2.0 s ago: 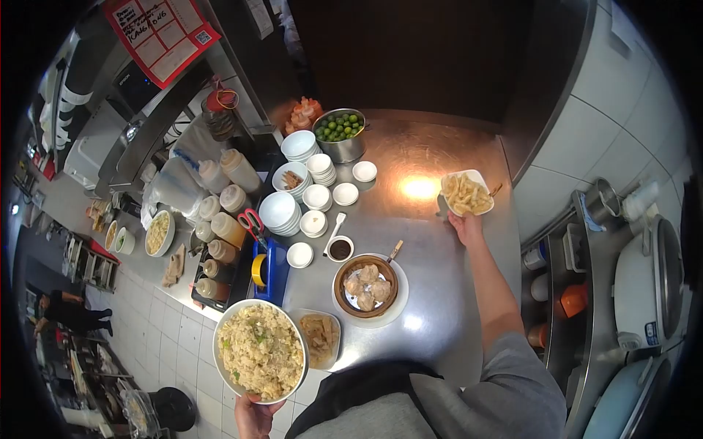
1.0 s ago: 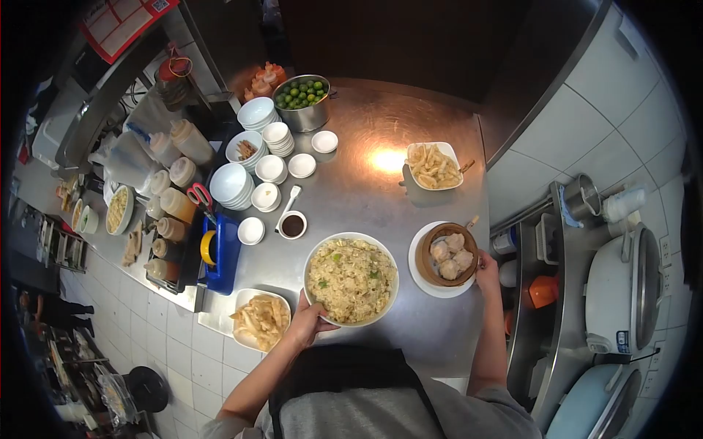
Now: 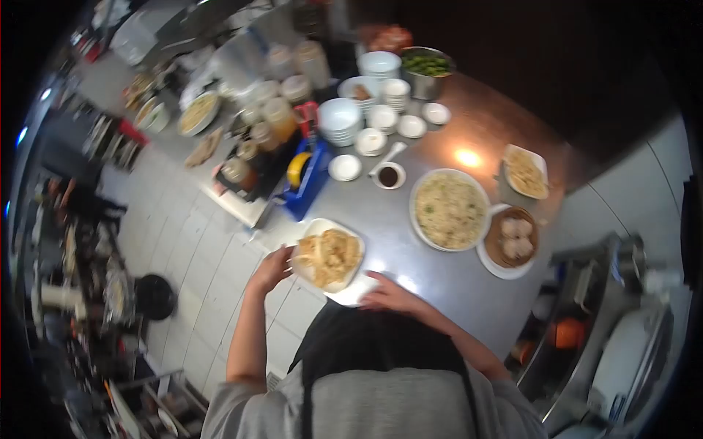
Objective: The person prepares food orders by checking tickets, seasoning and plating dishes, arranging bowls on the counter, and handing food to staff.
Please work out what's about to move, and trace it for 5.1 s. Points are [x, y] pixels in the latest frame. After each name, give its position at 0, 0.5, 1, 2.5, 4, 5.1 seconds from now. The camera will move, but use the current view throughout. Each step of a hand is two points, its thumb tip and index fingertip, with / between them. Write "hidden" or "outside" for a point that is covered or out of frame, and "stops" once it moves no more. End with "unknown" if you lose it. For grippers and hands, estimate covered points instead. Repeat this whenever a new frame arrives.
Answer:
square white plate of fried pieces: [327, 256] [431, 291] [475, 292] stops
small white sauce dish: [412, 126] [412, 126] [412, 126] [408, 123] hidden [377, 251]
squeeze bottle of brown sauce: [265, 136] [265, 136] [265, 136] [265, 136] [265, 136] [396, 220]
left hand: [283, 245]/[294, 249] [377, 266]/[389, 275] [356, 269]/[366, 275] [230, 294]/[233, 296] [222, 262]/[225, 262] [233, 272]/[236, 267]
right hand: [369, 294]/[368, 275] [444, 316]/[447, 291] [508, 309]/[506, 306] [401, 134]/[413, 114] [299, 180]/[308, 149] [373, 232]/[400, 213]

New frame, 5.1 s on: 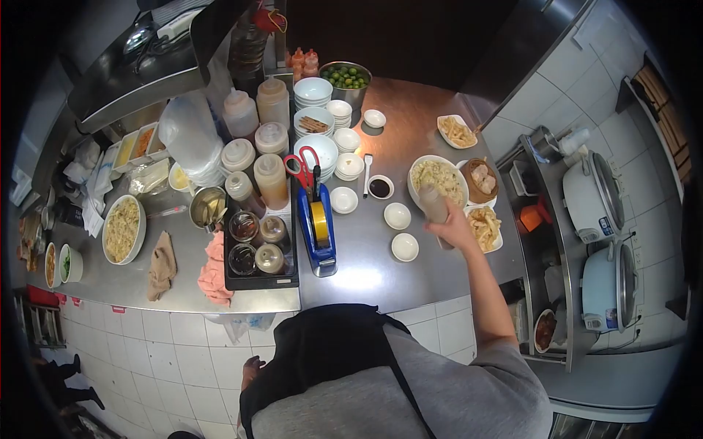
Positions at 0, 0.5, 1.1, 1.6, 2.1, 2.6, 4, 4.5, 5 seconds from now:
squeeze bottle of brown sauce: [435, 209] [424, 229] [424, 228] [435, 256] [434, 257] [343, 186] hidden hidden hidden
right hand: [427, 227]/[433, 203] [437, 246]/[433, 225] [435, 247]/[432, 226] [448, 272]/[440, 249] [445, 273]/[439, 250] [334, 205]/[341, 170] unknown

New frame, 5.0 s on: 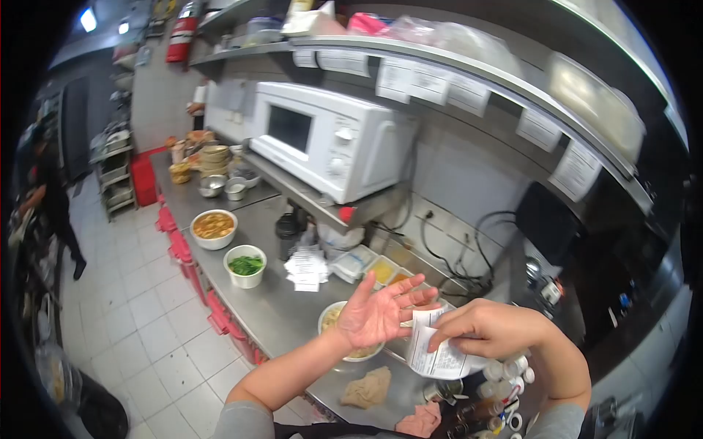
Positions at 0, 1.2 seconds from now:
white paper order tickets: [437, 345] [227, 158]
left hand: [371, 267]/[427, 288] [248, 183]/[249, 216]
right hand: [460, 345]/[436, 349] [220, 179]/[226, 173]

